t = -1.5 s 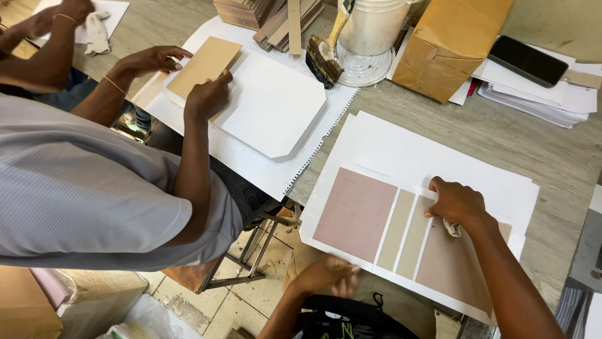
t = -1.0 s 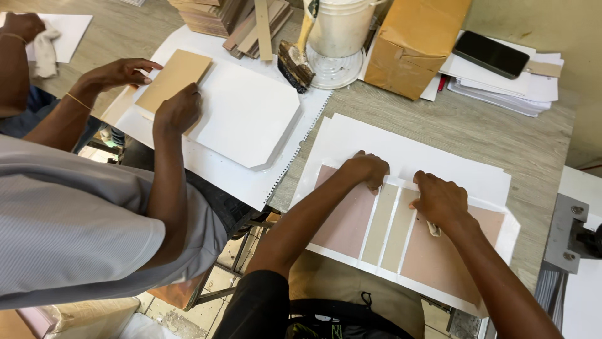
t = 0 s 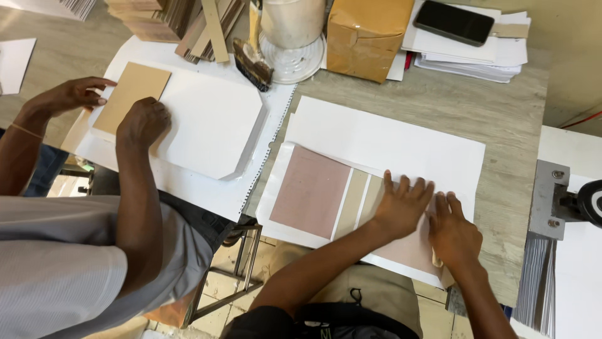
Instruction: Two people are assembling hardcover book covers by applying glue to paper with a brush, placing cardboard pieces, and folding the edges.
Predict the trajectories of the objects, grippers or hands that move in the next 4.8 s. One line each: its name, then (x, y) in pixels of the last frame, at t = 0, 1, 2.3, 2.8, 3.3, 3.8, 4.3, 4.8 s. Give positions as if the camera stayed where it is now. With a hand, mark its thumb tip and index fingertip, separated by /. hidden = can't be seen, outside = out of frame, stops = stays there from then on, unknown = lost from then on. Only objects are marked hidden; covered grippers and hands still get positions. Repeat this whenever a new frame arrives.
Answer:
white book cover with pink boards: (362, 207) (359, 208) (374, 214) (363, 215) stops
small crumpled white rag: (436, 256) (446, 191) hidden hidden hidden (425, 179) (367, 164) (443, 190)
left hand: (415, 209)/(424, 191) (416, 207)/(405, 182) (381, 201)/(372, 181) (379, 193)/(377, 175) (381, 195)/(380, 174) (371, 195)/(372, 180) (368, 190)/(371, 181) (367, 189)/(371, 185)
right hand: (434, 221)/(440, 201) (452, 200)/(444, 196) (425, 191)/(416, 184) unknown

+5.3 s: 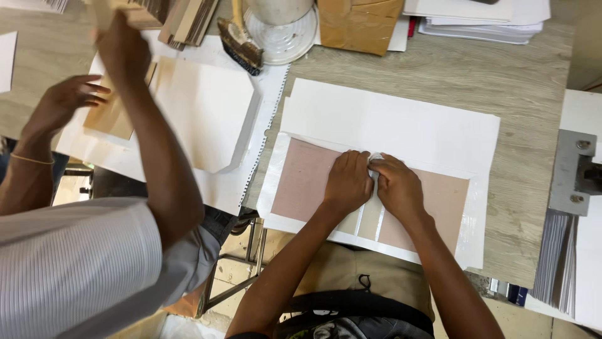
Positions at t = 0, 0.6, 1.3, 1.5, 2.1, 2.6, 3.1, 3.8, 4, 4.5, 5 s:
small crumpled white rag: (375, 161) (440, 166) (347, 164) (375, 159) (317, 146) (372, 158) (377, 160) (305, 144) (395, 167) (296, 144) (461, 181)
left hand: (366, 179)/(369, 162) (372, 181)/(366, 156) (357, 174)/(341, 150) (337, 173)/(318, 146) (328, 167)/(308, 148) (328, 164)/(303, 140) (322, 164)/(305, 148) (309, 174)/(315, 165) (307, 173)/(314, 165) (306, 172)/(314, 170) (304, 171)/(310, 167)
right hand: (385, 180)/(371, 176) (440, 178)/(445, 162) (359, 164)/(346, 157) (391, 179)/(376, 168) (331, 158)/(314, 151) (374, 169)/(363, 155) (384, 175)/(374, 160) (314, 149)/(306, 151) (405, 172)/(400, 170) (303, 143)/(299, 144) (462, 184)/(456, 181)

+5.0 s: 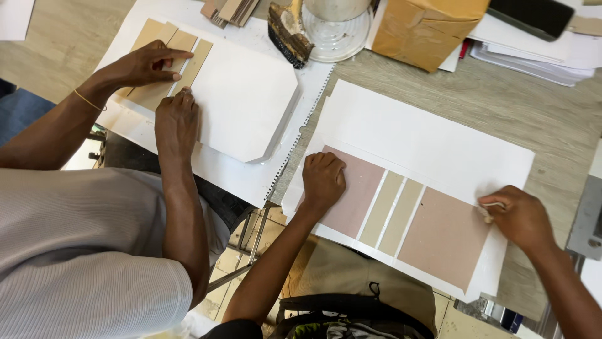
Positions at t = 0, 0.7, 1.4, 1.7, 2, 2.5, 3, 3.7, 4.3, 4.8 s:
white book cover with pink boards: (398, 217) (391, 218) (432, 253) (457, 289) (472, 303) (472, 307) (490, 273) outside outside (550, 323)
small crumpled white rag: (488, 209) (530, 205) stops
left hand: (336, 174)/(344, 172) (332, 170)/(330, 156) (342, 178)/(347, 174) (367, 211)/(368, 200) (373, 227)/(373, 225) (339, 226)/(353, 204) (385, 233)/(395, 208) outside outside outside/(538, 210)
right hand: (487, 212)/(481, 208) (363, 155)/(368, 151) (354, 187)/(351, 186) (377, 214)/(374, 216) (385, 239)/(385, 246) (417, 218)/(402, 214) outside outside outside outside

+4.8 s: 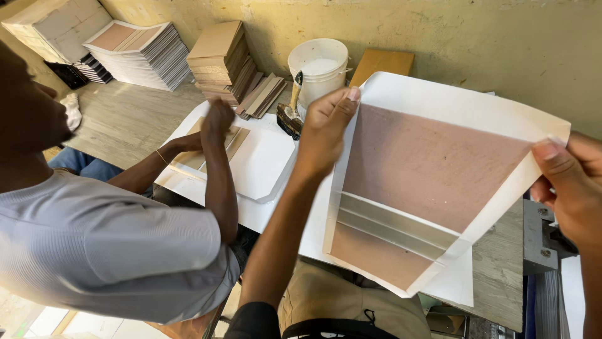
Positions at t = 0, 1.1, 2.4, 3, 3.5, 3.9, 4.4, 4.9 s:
white book cover with pink boards: (409, 207) (367, 234) (367, 234) (373, 234) (370, 228) (369, 233) (365, 225) (363, 225)
small crumpled white rag: (477, 220) (477, 220) (414, 179) (390, 167) (363, 154) (421, 180) (470, 204) (479, 209)
left hand: (355, 94)/(352, 124) (396, 188)/(406, 172) (392, 183)/(378, 165) (374, 179)/(378, 176) (365, 177)/(370, 174) (366, 178)/(370, 173) (321, 204)/(321, 194) (329, 215)/(327, 213)
right hand: (542, 148)/(532, 179) (403, 191)/(420, 181) (415, 188)/(420, 186) (394, 178)/(394, 174) (362, 163)/(367, 161) (425, 189)/(432, 189) (482, 224)/(483, 215) (412, 245)/(421, 244)

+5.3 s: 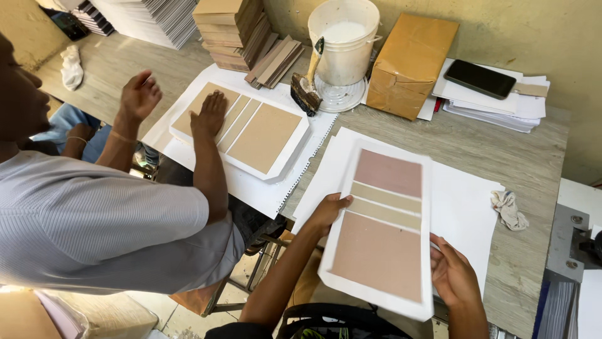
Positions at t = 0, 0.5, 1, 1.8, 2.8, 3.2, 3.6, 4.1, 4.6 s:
white book cover with pink boards: (384, 215) (388, 239) (344, 261) (343, 271) (348, 241) (371, 235) (369, 234) stops
left hand: (354, 202)/(358, 207) (379, 289)/(383, 301) (411, 241)/(421, 233) (412, 236)/(411, 244) (386, 176)/(370, 186) (394, 154)/(373, 165) (390, 153)/(371, 164) (389, 153)/(372, 165) (392, 161)/(370, 165)
right hand: (440, 245)/(429, 241) (472, 246)/(474, 243) (415, 241)/(409, 238) (416, 249)/(415, 234) (446, 267)/(431, 277) (478, 248)/(454, 254) (468, 242)/(449, 260) (470, 235)/(461, 266) (459, 235)/(452, 258)

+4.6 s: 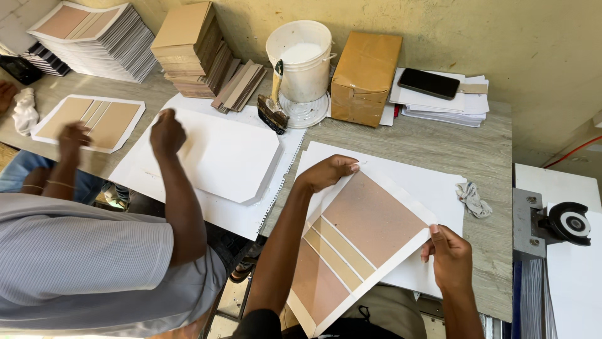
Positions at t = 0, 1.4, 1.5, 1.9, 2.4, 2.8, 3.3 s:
small crumpled white rag: (473, 200) (399, 197) (402, 201) (403, 197) (394, 193) (386, 194) (411, 214)
left hand: (361, 170)/(342, 177) (388, 214)/(401, 208) (388, 217)/(397, 206) (380, 206)/(373, 188) (369, 199)/(371, 193) (364, 197)/(364, 183) (368, 197)/(362, 183)
right hand: (433, 231)/(431, 255) (401, 209)/(399, 205) (404, 214)/(403, 210) (410, 209)/(407, 213) (399, 203)/(395, 204) (391, 203)/(390, 201) (418, 222)/(422, 229)

